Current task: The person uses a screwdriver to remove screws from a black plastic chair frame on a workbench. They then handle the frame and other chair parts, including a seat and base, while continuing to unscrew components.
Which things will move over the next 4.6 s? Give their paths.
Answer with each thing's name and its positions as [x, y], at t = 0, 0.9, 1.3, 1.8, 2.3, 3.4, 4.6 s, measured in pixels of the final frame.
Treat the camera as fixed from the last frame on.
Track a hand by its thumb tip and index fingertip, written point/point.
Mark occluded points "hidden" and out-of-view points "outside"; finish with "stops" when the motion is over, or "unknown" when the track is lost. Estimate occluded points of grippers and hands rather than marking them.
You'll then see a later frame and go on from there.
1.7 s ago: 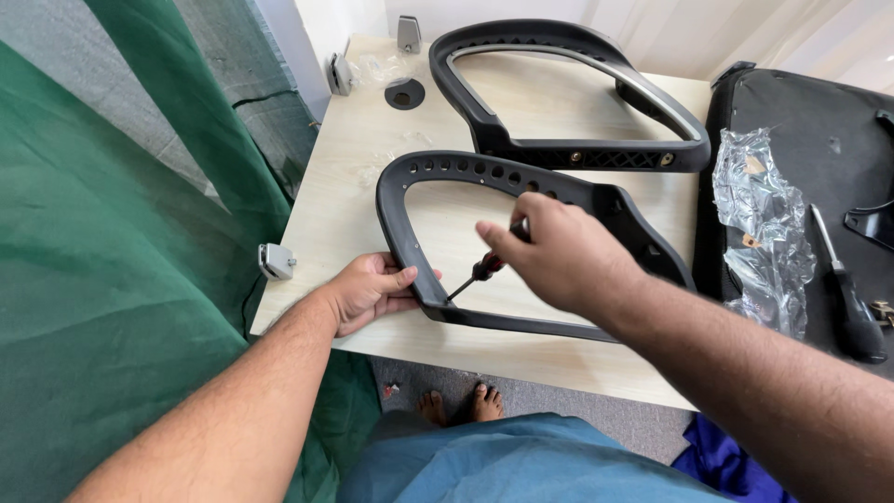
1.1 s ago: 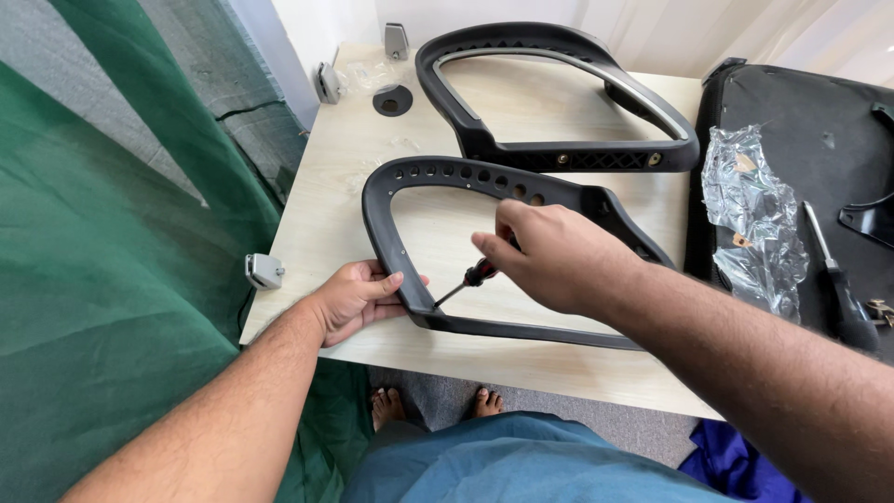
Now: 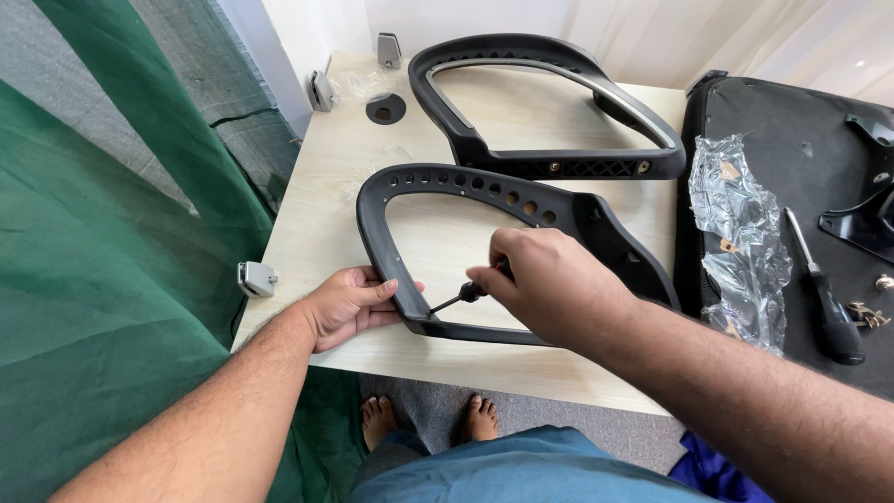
red and black screwdriver: [472, 291] [468, 292] [473, 290] [473, 288] [481, 272] [477, 277] hidden
left hand: [397, 278]/[409, 279] [395, 278]/[408, 278] [396, 277]/[409, 277] [405, 282]/[396, 266] [405, 283]/[389, 264] stops
right hand: [477, 283]/[504, 280] [456, 288]/[489, 275] [485, 304]/[473, 284] [476, 298]/[479, 282] [493, 278]/[492, 267] [499, 295]/[500, 271] [424, 297]/[417, 294]

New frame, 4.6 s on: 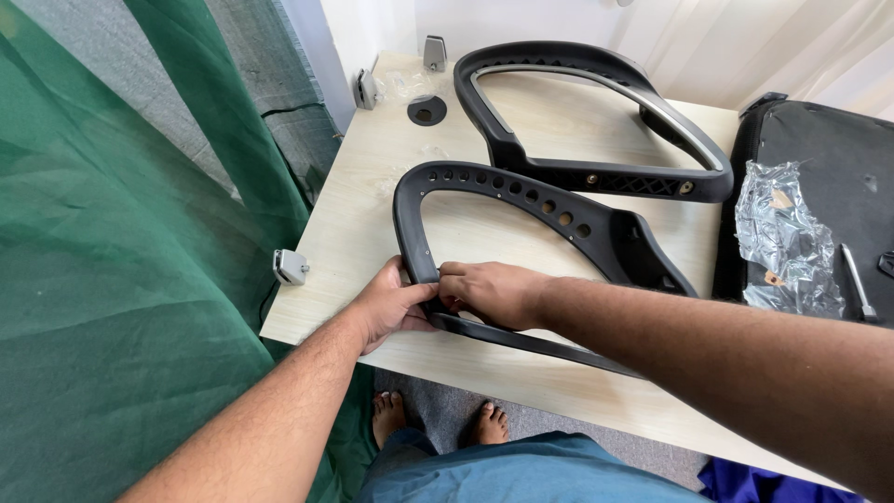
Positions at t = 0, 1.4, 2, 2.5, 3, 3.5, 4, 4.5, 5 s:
red and black screwdriver: hidden [512, 284] [511, 281] [518, 252] [504, 237] [498, 241] [489, 242] [470, 239] [467, 233]
left hand: [435, 285]/[422, 261] [439, 288]/[426, 262] [435, 267]/[434, 257] [424, 253]/[439, 263] stops
right hand: [459, 302]/[451, 298] [541, 260]/[538, 259] [527, 300]/[530, 283] [542, 242]/[547, 238] [525, 228]/[535, 226] [517, 234]/[528, 228] [498, 241]/[514, 229] [463, 231]/[493, 225] [464, 227]/[482, 206]

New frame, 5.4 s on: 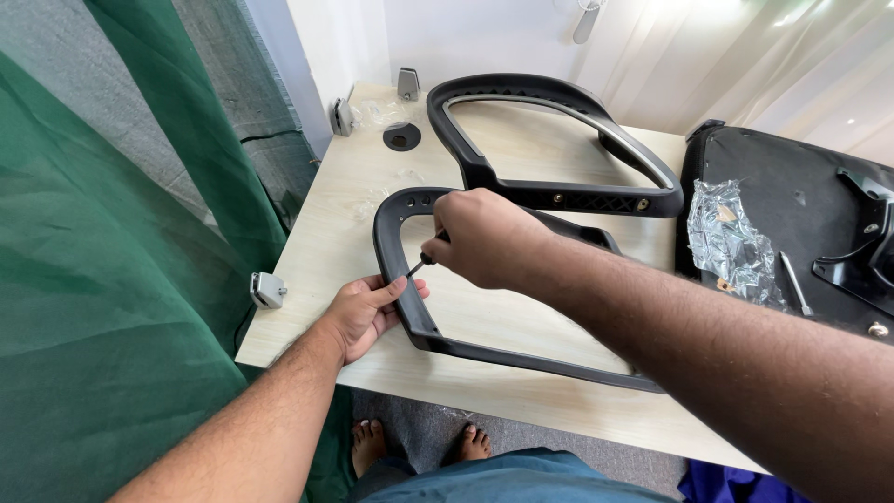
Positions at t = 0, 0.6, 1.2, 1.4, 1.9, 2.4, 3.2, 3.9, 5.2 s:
right hand: [429, 252]/[453, 249] [431, 245]/[446, 231] [426, 254]/[458, 243] [438, 260]/[452, 245] [430, 246]/[450, 241] [417, 231]/[452, 254] [434, 257]/[445, 244] [429, 261]/[430, 252] [429, 248]/[460, 234]

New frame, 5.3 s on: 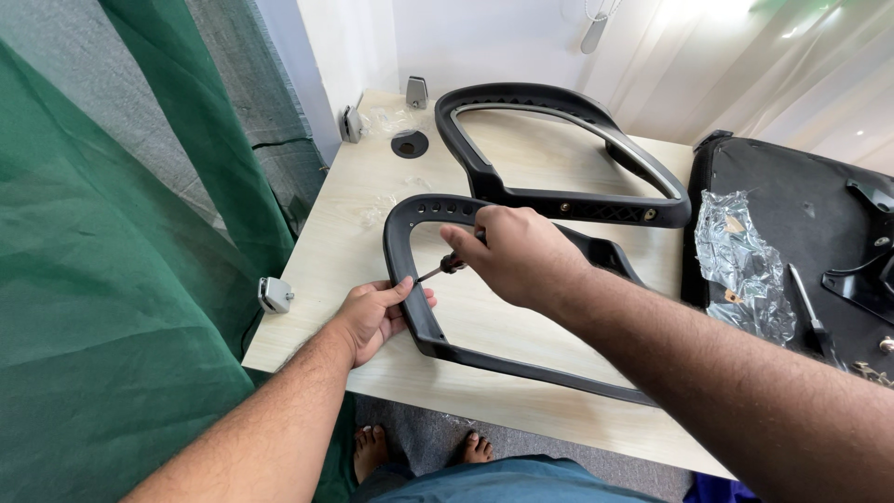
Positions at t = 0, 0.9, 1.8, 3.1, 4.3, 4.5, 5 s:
red and black screwdriver: [451, 263] [457, 267] [468, 270] [535, 315] [520, 323] [520, 323] [531, 327]
right hand: [455, 244]/[487, 262] [458, 278]/[457, 261] [477, 271]/[489, 272] [552, 333]/[550, 311] [498, 292]/[503, 292] [508, 292]/[513, 287] [534, 344]/[528, 323]

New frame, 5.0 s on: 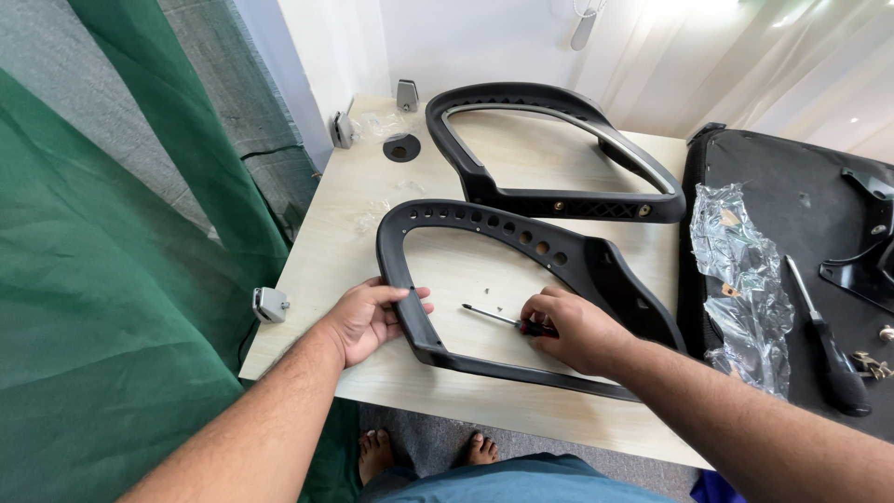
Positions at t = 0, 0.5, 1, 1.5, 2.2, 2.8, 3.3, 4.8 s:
black plastic armrest frame: [390, 239] [387, 244] [386, 251] [382, 256] stops
red and black screwdriver: [528, 327] [537, 323] [534, 319] [472, 292] [439, 255] [437, 248] [427, 238] [409, 238]
left hand: [406, 285]/[415, 282] [384, 237]/[402, 266] [385, 247]/[396, 256] [381, 238]/[391, 250] [373, 230]/[394, 252] stops
right hand: [531, 344]/[525, 323] [537, 341]/[533, 322] [535, 336]/[530, 320] [485, 313]/[475, 285] [450, 263]/[456, 256] [451, 259]/[455, 249] [426, 239]/[438, 222] [403, 257]/[402, 240]

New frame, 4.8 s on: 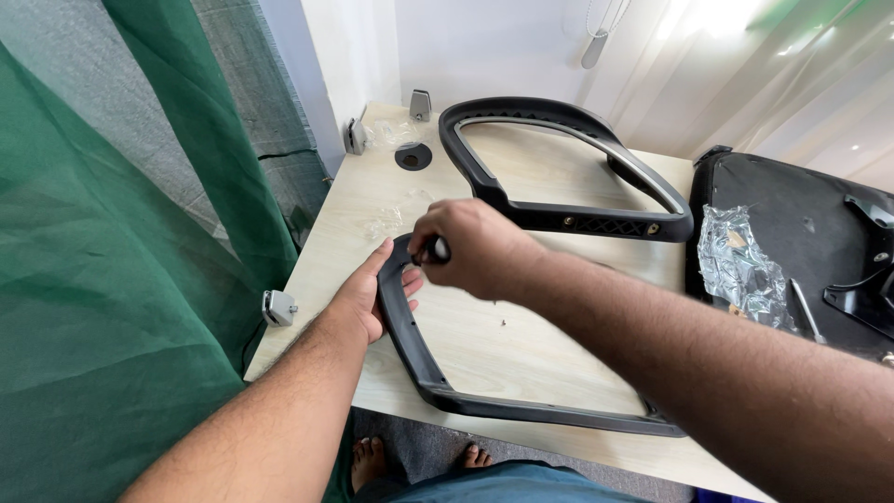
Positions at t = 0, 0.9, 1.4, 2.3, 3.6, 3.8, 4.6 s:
red and black screwdriver: [430, 251] [435, 241] [443, 242] [451, 234] [445, 249] [451, 250] [440, 252]
right hand: [423, 270]/[422, 253] [432, 228]/[463, 238] [458, 233]/[481, 236] [423, 237]/[463, 236] [441, 261]/[446, 251] [434, 254]/[445, 236] [426, 244]/[459, 257]

